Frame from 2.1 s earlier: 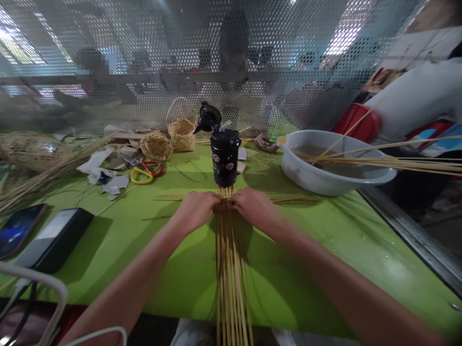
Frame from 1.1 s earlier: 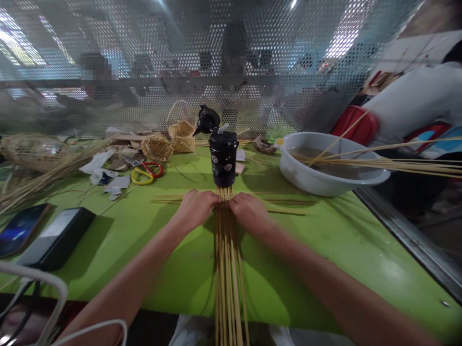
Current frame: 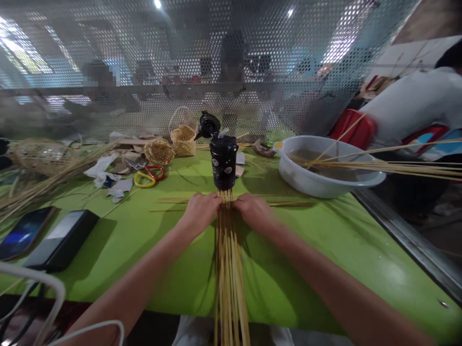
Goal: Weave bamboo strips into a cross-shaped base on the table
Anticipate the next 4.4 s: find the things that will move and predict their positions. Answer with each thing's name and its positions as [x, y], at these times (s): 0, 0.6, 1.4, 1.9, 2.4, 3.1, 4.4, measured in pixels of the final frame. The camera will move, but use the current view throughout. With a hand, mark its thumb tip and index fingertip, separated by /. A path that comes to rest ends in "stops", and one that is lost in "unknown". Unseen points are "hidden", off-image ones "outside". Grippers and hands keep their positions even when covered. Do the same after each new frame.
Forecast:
left hand: [216, 206]/[218, 208] [215, 205]/[220, 206] [209, 208]/[219, 209] [210, 208]/[219, 209] [210, 205]/[219, 202] [214, 207]/[219, 204] [226, 221]/[225, 199]
right hand: [238, 206]/[235, 210] [236, 204]/[234, 208] [236, 205]/[234, 208] [237, 205]/[234, 210] [239, 206]/[235, 207] [239, 207]/[240, 206] [232, 219]/[230, 196]

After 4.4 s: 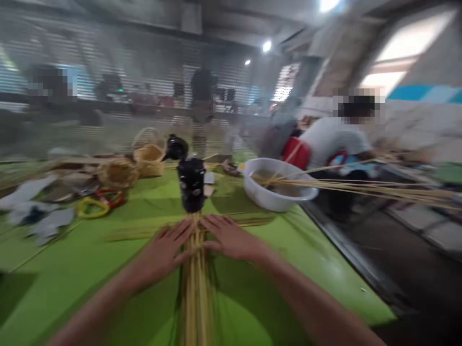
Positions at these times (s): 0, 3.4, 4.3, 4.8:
small bunch of bamboo strips: hidden hidden [366, 160] [384, 157]
left hand: [197, 251]/[197, 224] [199, 248]/[205, 231] [199, 244]/[207, 230] [195, 241]/[202, 228]

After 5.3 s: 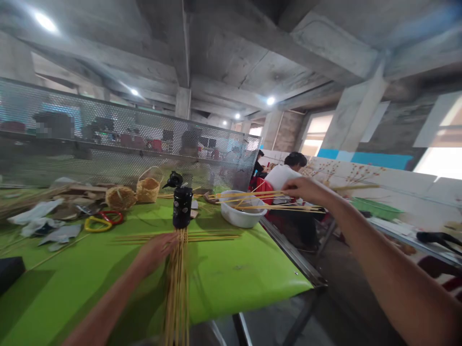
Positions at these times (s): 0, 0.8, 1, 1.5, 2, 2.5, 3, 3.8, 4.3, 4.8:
small bunch of bamboo strips: [271, 193] [203, 245] [193, 243] [188, 241] [200, 176] [290, 168] [257, 192] [273, 183] [271, 192] [272, 190]
right hand: [282, 192]/[284, 195] [208, 248]/[207, 249] [202, 246]/[203, 251] [199, 246]/[199, 251] [227, 188]/[225, 172] [266, 171]/[262, 172] [248, 193]/[251, 197] [265, 180]/[265, 184] [261, 194]/[262, 199] [265, 192]/[265, 193]

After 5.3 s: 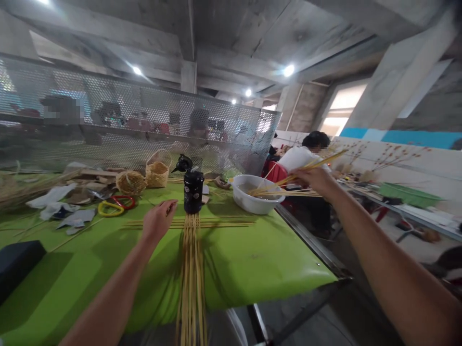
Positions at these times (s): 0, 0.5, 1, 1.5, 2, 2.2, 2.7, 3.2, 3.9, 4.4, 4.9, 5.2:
small bunch of bamboo strips: [300, 172] [361, 155] [178, 223] [134, 221] [123, 219] [137, 239] [139, 242] [140, 238] [119, 265] [98, 280] [114, 281] [114, 281]
single long bamboo strip: hidden hidden hidden hidden hidden hidden hidden hidden [197, 204] [279, 180] [293, 196] [271, 224]
row of lengthwise bamboo strips: [192, 269] [192, 269] [192, 269] [192, 269] [192, 269] [192, 269] [192, 269] [192, 269] [192, 269] [192, 269] [199, 286] [200, 287]
left hand: [175, 205]/[177, 201] [177, 204]/[179, 198] [206, 207]/[217, 200] [158, 208]/[161, 213] [138, 205]/[141, 207] [153, 211]/[158, 211] [155, 226]/[158, 225] [154, 225]/[153, 228] [135, 224]/[133, 228] [118, 238]/[117, 226] [203, 286]/[207, 290] [199, 313]/[207, 298]
right hand: [288, 173]/[288, 178] [346, 151]/[335, 151] unknown

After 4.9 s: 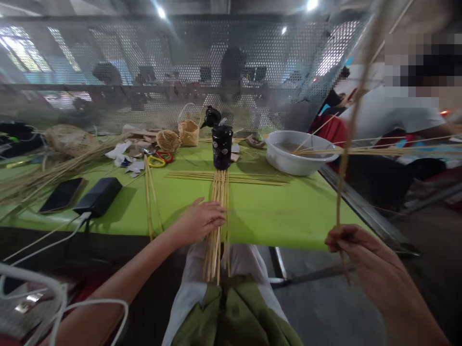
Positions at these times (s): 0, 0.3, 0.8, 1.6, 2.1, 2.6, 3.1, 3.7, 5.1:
single long bamboo strip: [348, 144] [305, 180] [250, 213] [242, 213] [247, 210] stops
left hand: [225, 222]/[229, 226] [222, 240]/[229, 232] [233, 244]/[229, 229] [223, 226]/[228, 215] [217, 230]/[228, 220] [215, 231]/[222, 228] [213, 234]/[222, 228] [216, 236]/[223, 232] [218, 226]/[224, 220]
right hand: [335, 237]/[333, 234] [331, 251]/[329, 249] [307, 259]/[302, 261] [261, 223]/[253, 220] [264, 219]/[255, 216] stops

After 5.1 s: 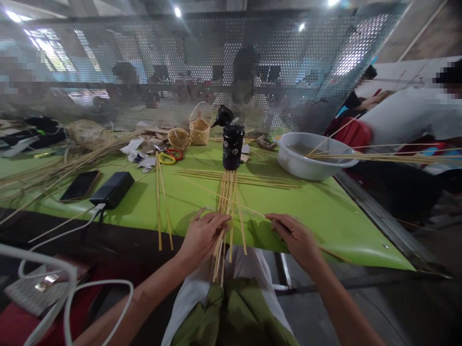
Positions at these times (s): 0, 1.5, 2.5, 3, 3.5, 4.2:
single long bamboo strip: [257, 213] [256, 222] [247, 211] [233, 210] [238, 212] [238, 213]
left hand: [226, 227]/[232, 221] [214, 185]/[216, 189] [229, 199]/[229, 201] [232, 199]/[234, 193] [222, 222]/[228, 219] [223, 236]/[232, 231]
right hand: [274, 222]/[265, 218] [276, 232]/[270, 233] [247, 210]/[240, 205] [229, 211]/[230, 211] stops

